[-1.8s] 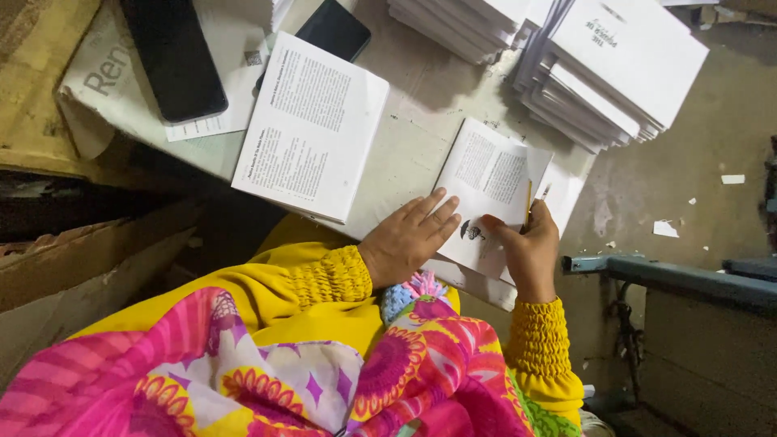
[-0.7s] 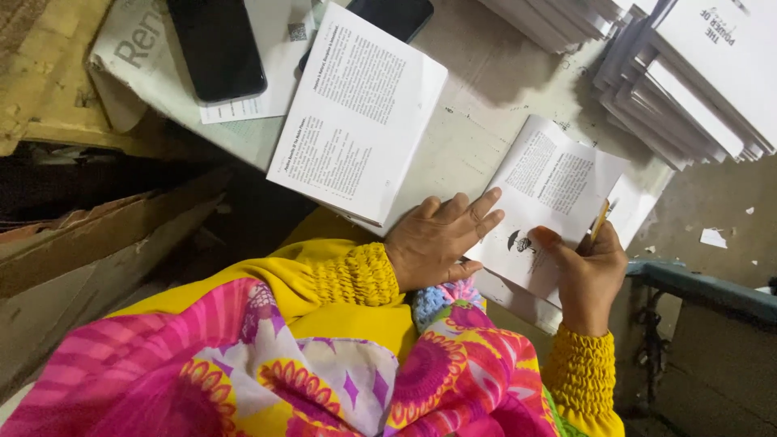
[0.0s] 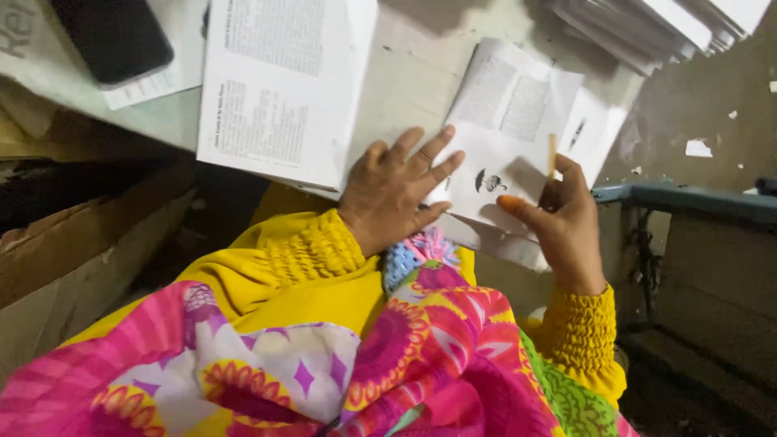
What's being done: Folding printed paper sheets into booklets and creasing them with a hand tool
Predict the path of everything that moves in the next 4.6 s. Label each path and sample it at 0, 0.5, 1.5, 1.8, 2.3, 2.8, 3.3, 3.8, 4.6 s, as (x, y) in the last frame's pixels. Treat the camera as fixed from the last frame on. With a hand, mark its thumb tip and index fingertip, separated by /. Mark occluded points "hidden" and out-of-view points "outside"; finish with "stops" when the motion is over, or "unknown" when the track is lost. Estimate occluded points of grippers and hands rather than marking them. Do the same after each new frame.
flat metal creasing tool: (552, 160) (542, 189) (547, 181) (492, 163) (446, 144) (476, 57) (455, 91) (456, 124) (461, 207)
folded sheet with umbrella illustration: (506, 136) (508, 142) (505, 145) (501, 139) (501, 133) (498, 150) (482, 152) (489, 142) (493, 136)
left hand: (444, 203)/(462, 155) (436, 200)/(465, 161) (436, 203)/(465, 160) (438, 204)/(457, 165) (435, 202)/(439, 188) (437, 202)/(450, 173) (440, 128)/(443, 122) (464, 106)/(457, 86) (422, 179)/(455, 92)
right hand: (500, 203)/(545, 158) (492, 220)/(540, 175) (498, 216)/(553, 173) (485, 206)/(472, 194) (452, 160)/(444, 115) (483, 84)/(474, 45) (470, 115)/(467, 92) (469, 134)/(457, 120) (472, 245)/(467, 212)

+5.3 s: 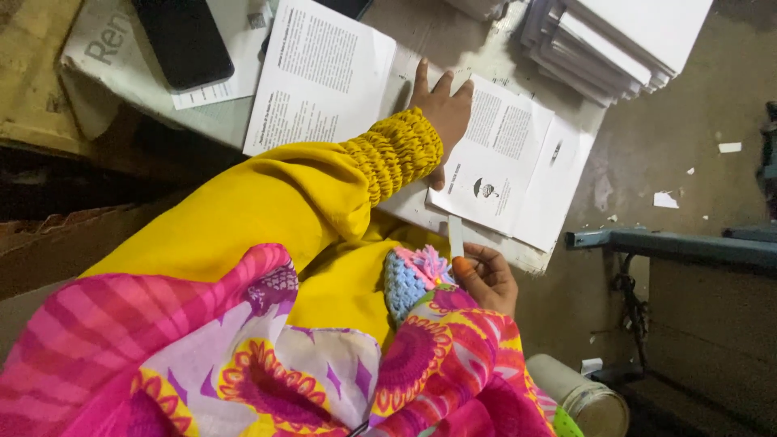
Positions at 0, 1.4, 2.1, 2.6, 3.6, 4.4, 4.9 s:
flat metal creasing tool: (456, 239) (472, 225) (436, 172) (463, 197) (492, 64) (579, 200) (639, 238)
folded booklet titled 'The Power of': (552, 170) (552, 170) (552, 170) (552, 170) (552, 170) (534, 182) (624, 184)
left hand: (434, 194)/(467, 101) (424, 211)/(479, 101) (447, 152)/(472, 109) (436, 192)/(475, 105) (421, 215)/(428, 205) (441, 167)/(435, 149) (457, 174)/(451, 151)
right hand: (457, 265)/(464, 250) (476, 243)/(477, 235) (451, 189)/(447, 178) (475, 213)/(477, 201) (498, 81)/(504, 74) (536, 201)/(575, 204) (614, 227)/(630, 236)

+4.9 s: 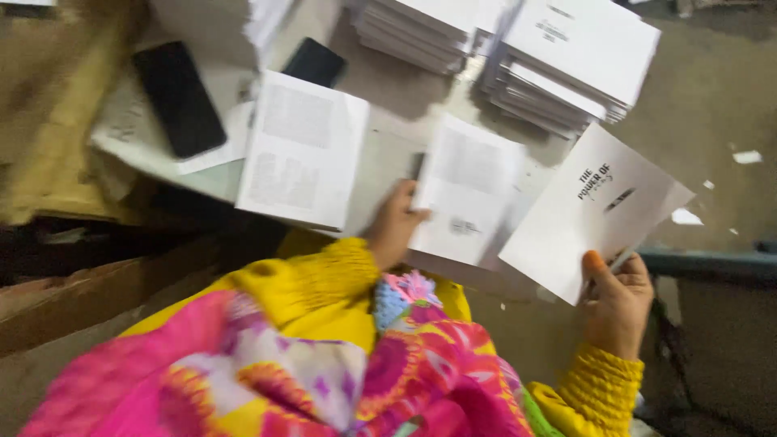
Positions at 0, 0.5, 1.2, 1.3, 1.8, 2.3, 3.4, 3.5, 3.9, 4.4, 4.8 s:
flat metal creasing tool: (613, 265) (591, 215) (344, 186) (342, 186) (376, 182) (375, 194) (332, 192) (330, 188) (332, 188) (532, 204) (569, 231)
folded booklet titled 'The Power of': (595, 212) (510, 212) (510, 212) (510, 212) (510, 212) (510, 212) (510, 212) (510, 212) (510, 212) (510, 212) (523, 218)
folded sheet with two dense text blocks: (303, 151) (305, 151) (306, 151) (306, 149) (347, 155) (355, 158) (316, 149) (315, 147) (317, 149) (325, 155) (442, 189)
left hand: (434, 213)/(428, 192) (318, 202)/(319, 182) (260, 199)/(238, 169) (259, 200)/(238, 168) (295, 202)/(303, 194) (311, 212)/(315, 203) (276, 202)/(252, 166) (277, 203)/(250, 163) (279, 204)/(255, 167) (285, 190)/(270, 175) (411, 222)/(406, 198)
right hand: (589, 255)/(604, 262) (549, 223)/(573, 229) (333, 208)/(345, 189) (331, 209)/(344, 190) (365, 180)/(361, 178) (362, 192)/(357, 186) (319, 212)/(335, 180) (321, 212)/(336, 181) (322, 212)/(335, 183) (495, 220)/(527, 211) (547, 253)/(563, 254)

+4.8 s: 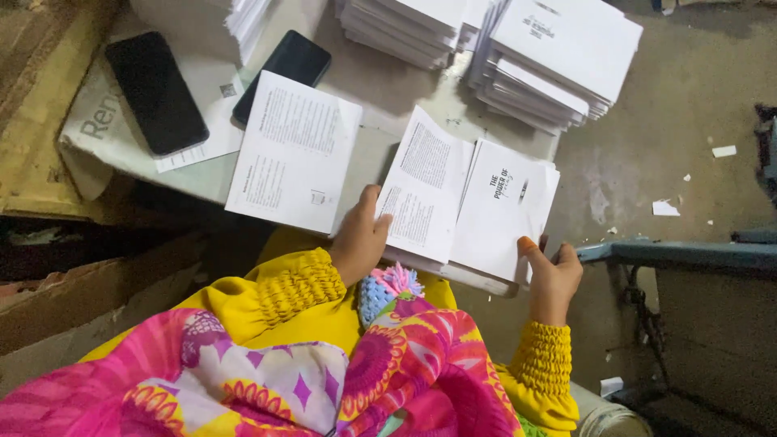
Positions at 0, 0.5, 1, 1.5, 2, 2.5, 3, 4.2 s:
flat metal creasing tool: (546, 225) (592, 259) (563, 237) (427, 205) (404, 205) (487, 220) (497, 216) hidden
folded booklet titled 'The Power of': (504, 212) (549, 212) (505, 208) stops
folded sheet with two dense text blocks: (424, 185) (455, 194) hidden hidden hidden hidden hidden hidden
folded text sheet with small emblem: (294, 153) (294, 153) (295, 151) (298, 151) (354, 157) (434, 194) (440, 192) (389, 169)
left hand: (392, 218)/(387, 193) (422, 218)/(411, 192) (330, 201)/(333, 177) (257, 196)/(228, 163) (291, 194)/(272, 172) (399, 250)/(401, 225) (387, 231)/(384, 220) (324, 219)/(294, 190)
right hand: (527, 246)/(542, 247) (560, 250)/(572, 240) (529, 238)/(557, 242) (409, 227)/(423, 213) (378, 225)/(392, 201) (451, 225)/(464, 219) (472, 221)/(472, 218) (392, 232)/(364, 222)

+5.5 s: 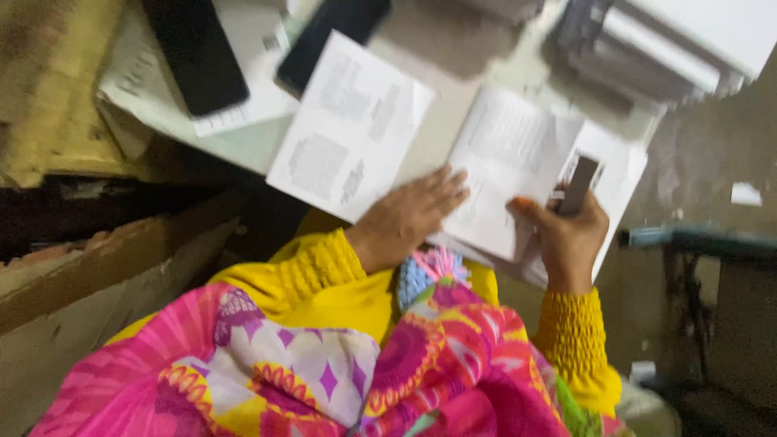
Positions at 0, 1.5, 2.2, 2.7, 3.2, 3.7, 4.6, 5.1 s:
flat metal creasing tool: (579, 185) (563, 189) (557, 190) (557, 186) (564, 205) (564, 203) (562, 205) (570, 185)
left hand: (442, 221)/(470, 194) (454, 225)/(476, 199) (443, 219)/(478, 186) (437, 221)/(478, 177) (441, 216)/(480, 182) (459, 220)/(483, 183) (457, 219)/(480, 180) (444, 211)/(473, 179)
right hand: (511, 199)/(549, 190) (503, 214)/(543, 200) (495, 218)/(536, 197) (492, 219)/(537, 198) (507, 234)/(555, 190) (507, 232)/(554, 185) (504, 231)/(541, 206) (562, 200)/(571, 180)

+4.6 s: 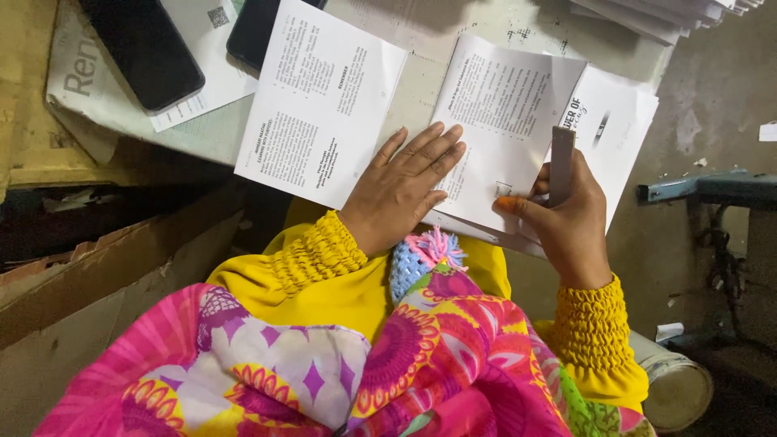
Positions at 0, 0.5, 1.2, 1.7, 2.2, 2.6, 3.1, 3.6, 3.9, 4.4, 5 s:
flat metal creasing tool: (561, 165) (567, 142) (447, 101) (461, 32) (441, 119) (409, 201) (477, 195) (488, 204) (645, 205) (642, 197) (679, 229)
folded booklet titled 'The Power of': (607, 146) (607, 146) (607, 146) (607, 146) (607, 146) (607, 146) (607, 146) (607, 146) (607, 146) (576, 164) (639, 210)
folded text sheet with small emblem: (504, 134) (488, 136) (478, 143) (472, 148) (464, 145) (477, 138) (475, 143) (486, 131) (451, 115) (457, 126) (539, 205)
left hand: (447, 193)/(466, 147) (432, 186)/(459, 147) (435, 193)/(449, 161) (427, 190)/(441, 163) (443, 85)/(451, 92) (435, 155)/(457, 76) (413, 172)/(451, 83) (444, 146)/(440, 123) (401, 132)/(402, 109) (419, 142)/(418, 120) (497, 207)/(511, 185)
right hand: (498, 201)/(538, 169) (558, 160)/(568, 136) (465, 99)/(465, 95) (480, 45)/(476, 44) (448, 122)/(447, 135) (417, 210)/(417, 214) (480, 221)/(480, 213) (509, 220)/(508, 210) (616, 198)/(631, 201) (596, 195)/(616, 202) (628, 231)/(646, 218)

